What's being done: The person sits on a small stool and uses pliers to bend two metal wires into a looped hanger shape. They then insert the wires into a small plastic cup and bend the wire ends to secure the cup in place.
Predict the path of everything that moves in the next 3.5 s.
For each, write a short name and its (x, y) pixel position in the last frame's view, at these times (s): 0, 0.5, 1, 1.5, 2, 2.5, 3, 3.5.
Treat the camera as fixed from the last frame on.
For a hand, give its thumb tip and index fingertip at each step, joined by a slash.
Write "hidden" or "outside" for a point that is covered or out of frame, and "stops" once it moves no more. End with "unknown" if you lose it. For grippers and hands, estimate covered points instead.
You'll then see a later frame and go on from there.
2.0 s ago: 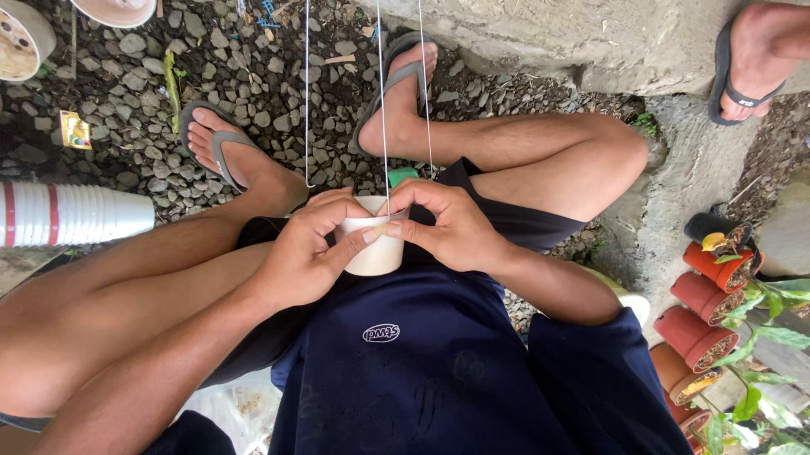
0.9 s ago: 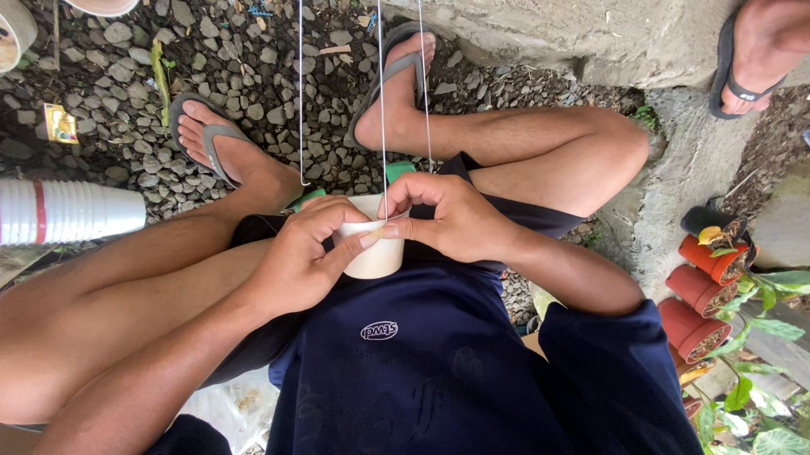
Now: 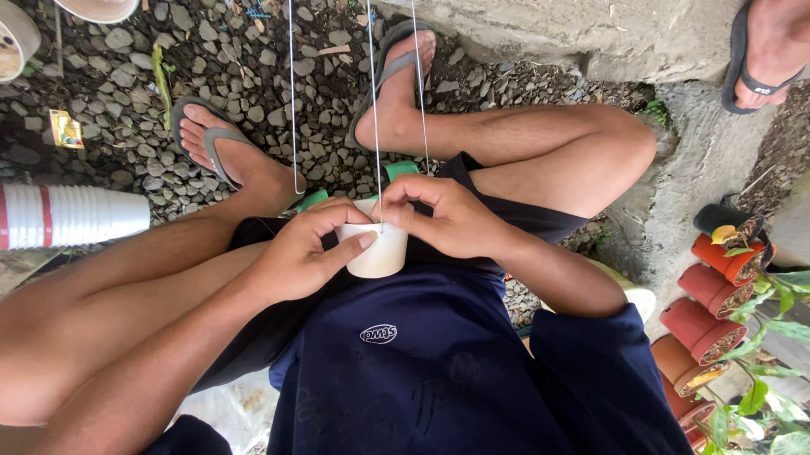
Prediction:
right hand: (386, 220)/(383, 216) (382, 231)/(379, 215) (383, 231)/(387, 219) (415, 172)/(417, 163) (506, 8)/outside (376, 227)/(380, 213) (379, 233)/(384, 219) (380, 239)/(381, 226)

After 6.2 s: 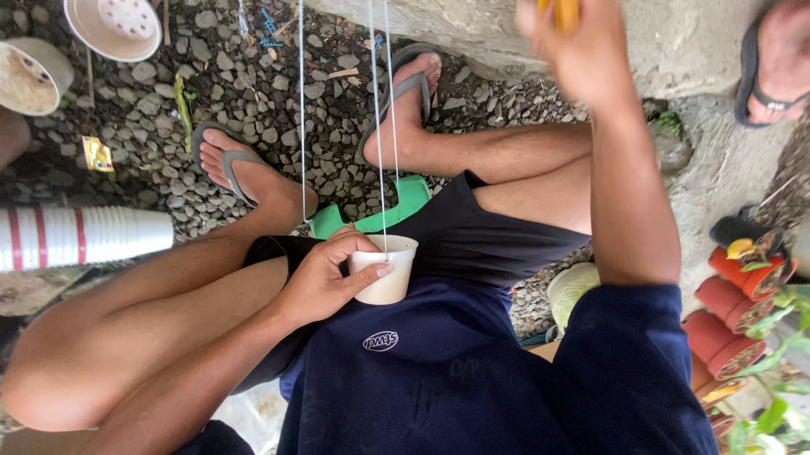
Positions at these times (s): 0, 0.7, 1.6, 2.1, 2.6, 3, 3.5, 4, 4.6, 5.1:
yellow-handled pliers: (561, 10) (437, 235) (440, 238) (436, 243) (434, 237) (440, 237) (435, 242) stops
right hand: (520, 50)/(538, 48) (466, 252)/(462, 248) (459, 255)/(475, 240) (455, 256)/(464, 244) (452, 253)/(455, 236) (467, 259)/(449, 243) (463, 264)/(443, 250) (465, 268)/(439, 257) stops

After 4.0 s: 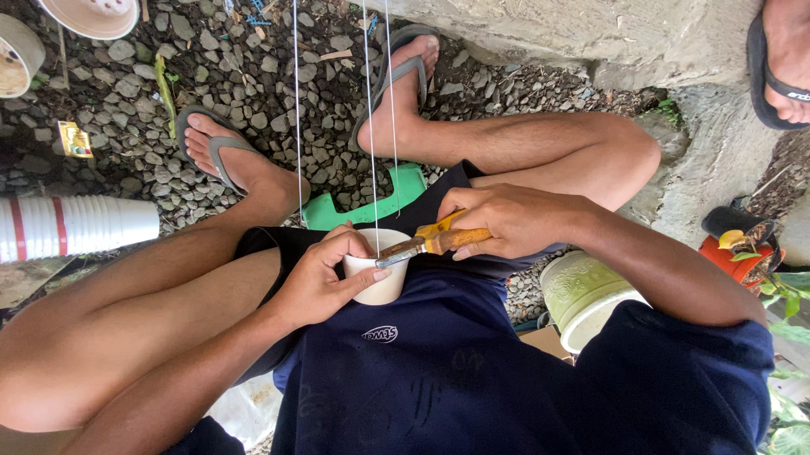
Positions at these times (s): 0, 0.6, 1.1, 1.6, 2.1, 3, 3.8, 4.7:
yellow-handled pliers: (433, 239) (431, 237) (433, 243) (433, 245) (433, 247) (434, 251) stops
left hand: (383, 275)/(366, 264) (383, 273)/(365, 257) (374, 256)/(384, 248) (376, 256)/(384, 251) (376, 256)/(383, 252) (376, 257)/(381, 255) stops
right hand: (463, 262)/(437, 251) (460, 261)/(437, 249) (461, 265)/(438, 256) (461, 271)/(440, 259) (460, 271)/(441, 259) (457, 275)/(446, 258) stops

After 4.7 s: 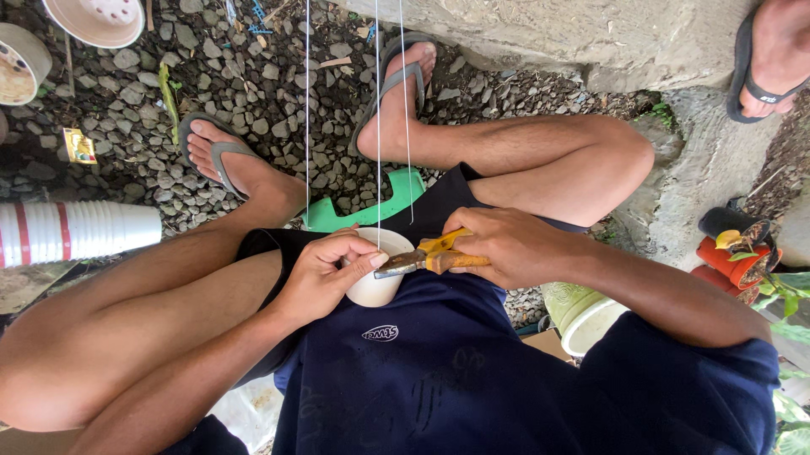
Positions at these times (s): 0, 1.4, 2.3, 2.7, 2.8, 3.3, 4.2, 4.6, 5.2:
small white plastic cup: (376, 269) (377, 268) (375, 267) (381, 267) (376, 270) (376, 277) (366, 238) (379, 238) (374, 247)
three-pronged metal wire hanger: (378, 95) (383, 92) (355, 54) (360, 43) (346, 40) (316, 26) (397, 106) (382, 113) (368, 112)
yellow-handled pliers: (433, 255) (435, 252) outside stops
left hand: (378, 261)/(380, 259) (377, 260)/(379, 259) (373, 262)/(365, 235) (382, 281)/(386, 251) (382, 284)/(379, 252) (379, 296)/(381, 260) (351, 250)/(355, 234) (366, 258)/(372, 246) (359, 237)/(361, 227)
right hand: (455, 278)/(447, 262) (457, 267)/(454, 248) (514, 28)/(548, 3) (397, 166)/(384, 162) (401, 171)/(387, 170) (401, 173)/(381, 175) (395, 189)/(382, 139) (385, 213)/(373, 171) (371, 226)/(358, 179)

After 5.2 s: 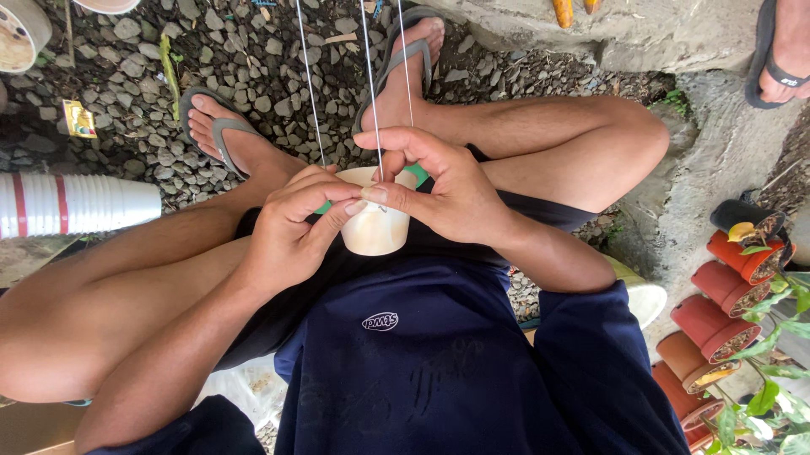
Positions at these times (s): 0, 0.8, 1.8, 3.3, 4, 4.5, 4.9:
small white plastic cup: (375, 216) (371, 211) (373, 215) (375, 231) (378, 235) stops
three-pronged metal wire hanger: (371, 70) (366, 62) (352, 49) (357, 55) stops
yellow-handled pliers: (566, 9) (566, 9) outside (428, 199) (429, 205) stops
left hand: (360, 207)/(361, 196) (375, 213)/(367, 192) (366, 216)/(362, 204) (372, 237)/(368, 221) (375, 242)/(371, 226) (376, 234)/(371, 225) (377, 231)/(369, 228)
right hand: (372, 194)/(360, 143) (369, 188)/(371, 140) outside (449, 222)/(457, 204) (452, 226)/(457, 215) (447, 227)/(452, 222) (447, 227)/(460, 225)

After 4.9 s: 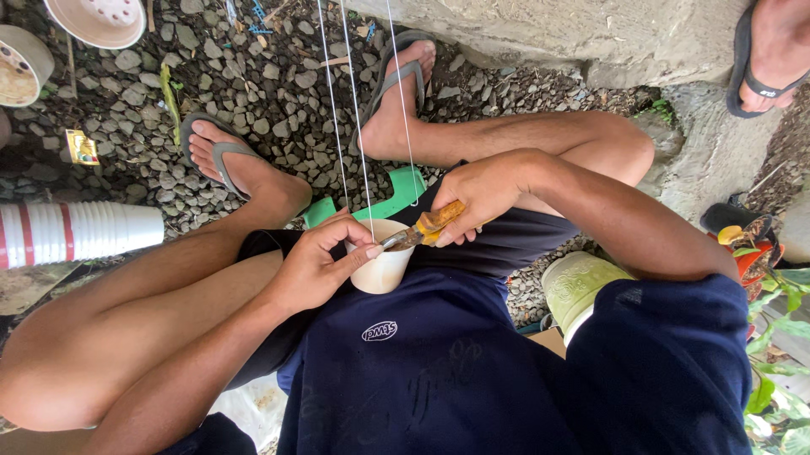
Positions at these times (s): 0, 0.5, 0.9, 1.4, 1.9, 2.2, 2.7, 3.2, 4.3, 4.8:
three-pronged metal wire hanger: (354, 88) (357, 86) (374, 88) (372, 87) (357, 87) (360, 87) (363, 87) (368, 84) (372, 79) (378, 81)
yellow-handled pliers: (428, 227) (428, 226) (431, 234) (431, 238) (432, 237) (442, 235) (431, 239) stops
left hand: (376, 252)/(368, 249) (376, 247)/(366, 248) (378, 250)/(371, 252) (378, 251)/(369, 253) (373, 250)/(368, 249) (371, 247)/(375, 237) (372, 242)/(380, 232) (374, 241)/(383, 230) (376, 240)/(385, 236) (376, 240)/(385, 238)
right hand: (443, 245)/(456, 242) (438, 248)/(464, 237) (444, 254)/(461, 241) (448, 251)/(468, 237) (449, 260)/(461, 239) (465, 261)/(453, 243) (456, 262)/(442, 241) (446, 268)/(445, 249) (446, 270)/(439, 255) (446, 270)/(442, 255)

